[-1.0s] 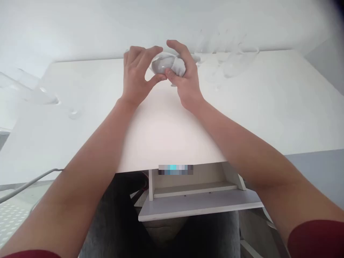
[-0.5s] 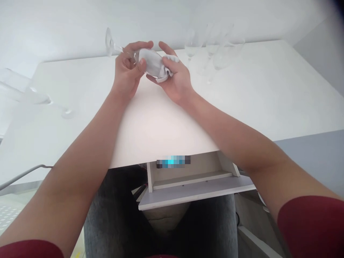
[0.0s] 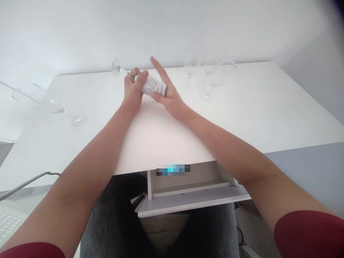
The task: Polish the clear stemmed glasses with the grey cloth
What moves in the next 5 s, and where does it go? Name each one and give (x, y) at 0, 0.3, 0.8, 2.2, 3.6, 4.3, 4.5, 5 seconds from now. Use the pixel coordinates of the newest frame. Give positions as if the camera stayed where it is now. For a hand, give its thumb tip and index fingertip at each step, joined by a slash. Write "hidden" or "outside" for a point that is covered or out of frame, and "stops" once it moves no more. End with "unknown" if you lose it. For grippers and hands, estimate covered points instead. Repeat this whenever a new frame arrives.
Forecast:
grey cloth: (156, 87) (163, 81) (162, 79) (178, 58) (185, 64) (165, 81) (166, 76) (165, 79)
clear stemmed glass: (141, 80) (147, 75) (148, 74) (158, 79) hidden (155, 74) (157, 73) (157, 64)
left hand: (145, 67)/(145, 80) (154, 82)/(155, 69) (153, 77)/(154, 71) (157, 83)/(162, 90) (160, 83)/(152, 93) (153, 72)/(155, 87) (156, 73)/(154, 89) (158, 78)/(152, 80)
right hand: (150, 90)/(149, 61) (158, 77)/(158, 60) (159, 77)/(159, 56) (175, 67)/(180, 44) (146, 88)/(144, 90) (175, 62)/(163, 86) (177, 59)/(160, 76) (158, 70)/(157, 71)

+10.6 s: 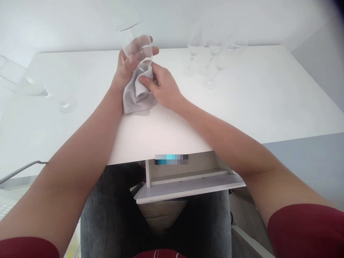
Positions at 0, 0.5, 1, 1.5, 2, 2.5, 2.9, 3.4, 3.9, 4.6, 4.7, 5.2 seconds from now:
grey cloth: (138, 91) (132, 96) (150, 74) (156, 76) (160, 75) (158, 74) (160, 74) (160, 84) (162, 76) (161, 65) (145, 91) hidden
clear stemmed glass: (138, 50) (135, 50) (120, 37) (136, 46) (147, 55) (144, 48) (144, 51) (145, 51) (136, 54) (130, 51) (130, 50) (146, 62)
left hand: (127, 50)/(149, 43) (112, 38)/(144, 44) (115, 36)/(116, 9) (139, 76)/(135, 24) (149, 79)/(153, 40) (147, 71)/(148, 34) (148, 75)/(147, 32) (147, 71)/(150, 38) (141, 49)/(140, 45) (135, 39)/(133, 36) (136, 40)/(133, 33) (156, 60)/(146, 49)
right hand: (137, 75)/(146, 79) (134, 71)/(146, 83) (159, 55)/(155, 66) (154, 69)/(159, 67) (155, 69)/(164, 68) (155, 64)/(159, 65) (158, 66)/(166, 59) (159, 61)/(164, 69) (165, 56)/(166, 65) (154, 65)/(148, 68) (144, 90)/(137, 87) (153, 98)/(149, 90)

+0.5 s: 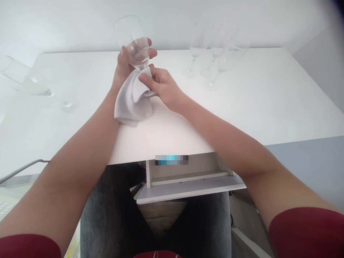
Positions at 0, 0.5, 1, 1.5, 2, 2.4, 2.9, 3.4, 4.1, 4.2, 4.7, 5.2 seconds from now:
grey cloth: (133, 97) (152, 75) (157, 76) (161, 76) (159, 75) (161, 75) (161, 84) (163, 77) (163, 66) (147, 92) hidden hidden
clear stemmed glass: (137, 52) (122, 39) (138, 47) (149, 56) (146, 50) (146, 52) (146, 52) (138, 55) (132, 52) (132, 51) (148, 63) (155, 63)
left hand: (115, 40)/(146, 45) (117, 38)/(119, 12) (141, 77)/(137, 25) (151, 80)/(155, 41) (148, 72)/(150, 36) (150, 76)/(149, 34) (148, 72)/(152, 40) (143, 50)/(142, 46) (137, 40)/(135, 38) (138, 41)/(135, 35) (157, 61)/(147, 50) (166, 70)/(159, 42)
right hand: (136, 72)/(147, 84) (160, 56)/(156, 67) (155, 70)/(160, 68) (157, 70)/(166, 69) (157, 65)/(160, 66) (159, 67)/(167, 61) (161, 62)/(165, 70) (167, 57)/(167, 66) (156, 66)/(149, 69) (145, 90)/(138, 87) (154, 98)/(150, 90) (158, 101)/(156, 98)

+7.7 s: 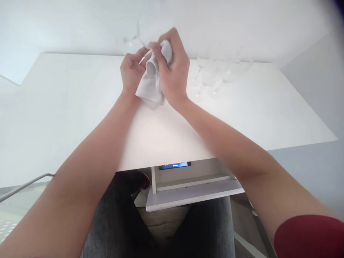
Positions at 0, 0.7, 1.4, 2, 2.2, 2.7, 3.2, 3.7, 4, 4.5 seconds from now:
grey cloth: (153, 77) (153, 76) (143, 57) (148, 53) (151, 55) (152, 66) (152, 64) stops
clear stemmed glass: (137, 43) (117, 52) (123, 54) (139, 47) (142, 49) (142, 48) (145, 48) (145, 46) stops
left hand: (138, 55)/(144, 51) (107, 39)/(118, 46) (117, 46)/(132, 48) (130, 38)/(150, 48) (135, 41)/(151, 51) (139, 44)/(151, 48) (141, 43)/(152, 57) (144, 44)/(153, 50) (140, 40)/(153, 51) (139, 41)/(151, 54)
right hand: (156, 46)/(153, 52) (159, 73)/(163, 57) (145, 80)/(137, 52) (150, 73)/(138, 57) (149, 72)/(141, 55) (154, 68)/(146, 57) (151, 74)/(147, 53) (168, 55)/(149, 58) (159, 60)/(149, 54) (156, 66)/(150, 51)

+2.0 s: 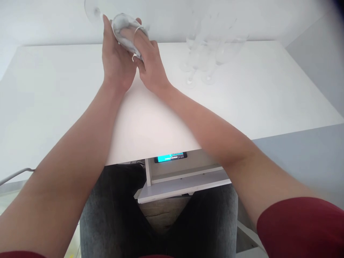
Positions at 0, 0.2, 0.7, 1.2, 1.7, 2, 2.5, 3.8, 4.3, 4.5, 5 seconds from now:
grey cloth: (128, 34) (132, 36) (134, 49) (135, 47) (135, 43) (135, 41) (134, 44) (134, 45) (136, 44) (135, 39) (136, 38)
clear stemmed glass: (119, 29) (122, 31) (122, 28) (126, 29) (126, 25) (127, 21) (126, 23) (126, 25) (130, 26) (127, 20) (126, 21)
left hand: (104, 15)/(128, 27) (111, 19)/(131, 30) (116, 22)/(131, 27) (119, 22)/(133, 38) (121, 22)/(133, 29) (116, 17)/(133, 30) (117, 19)/(132, 35) (114, 12)/(138, 31) (120, 17)/(141, 36) (127, 24)/(138, 29) (129, 30)/(131, 22)
right hand: (135, 59)/(118, 39) (132, 57)/(121, 36) (135, 51)/(127, 39) (134, 58)/(128, 33) (150, 34)/(128, 38) (140, 40)/(129, 34) (138, 48)/(130, 31) (138, 45)/(130, 44) (144, 41)/(133, 40) (146, 39)/(133, 43) (138, 47)/(136, 30)

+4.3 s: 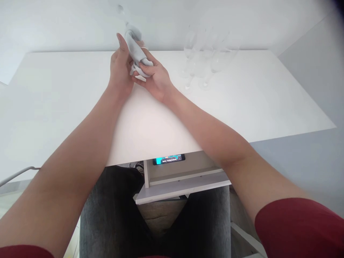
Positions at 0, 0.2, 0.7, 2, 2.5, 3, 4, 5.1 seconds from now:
grey cloth: (138, 54) (137, 49) (138, 49) (138, 50) (145, 49) (153, 48) (149, 33) (136, 33)
clear stemmed glass: (132, 38) (130, 33) (129, 34) (128, 36) (132, 38) (138, 56) (143, 51) (134, 59)
left hand: (124, 31)/(142, 46) (130, 37)/(140, 41) (131, 42)/(133, 35) (133, 46)/(130, 29) (130, 40)/(129, 30) (108, 35)/(136, 40) (133, 41)/(144, 61) (132, 39)/(135, 50)
right hand: (145, 51)/(135, 50) (147, 49)/(135, 53) (140, 57)/(138, 42) (140, 51)/(138, 46) unknown

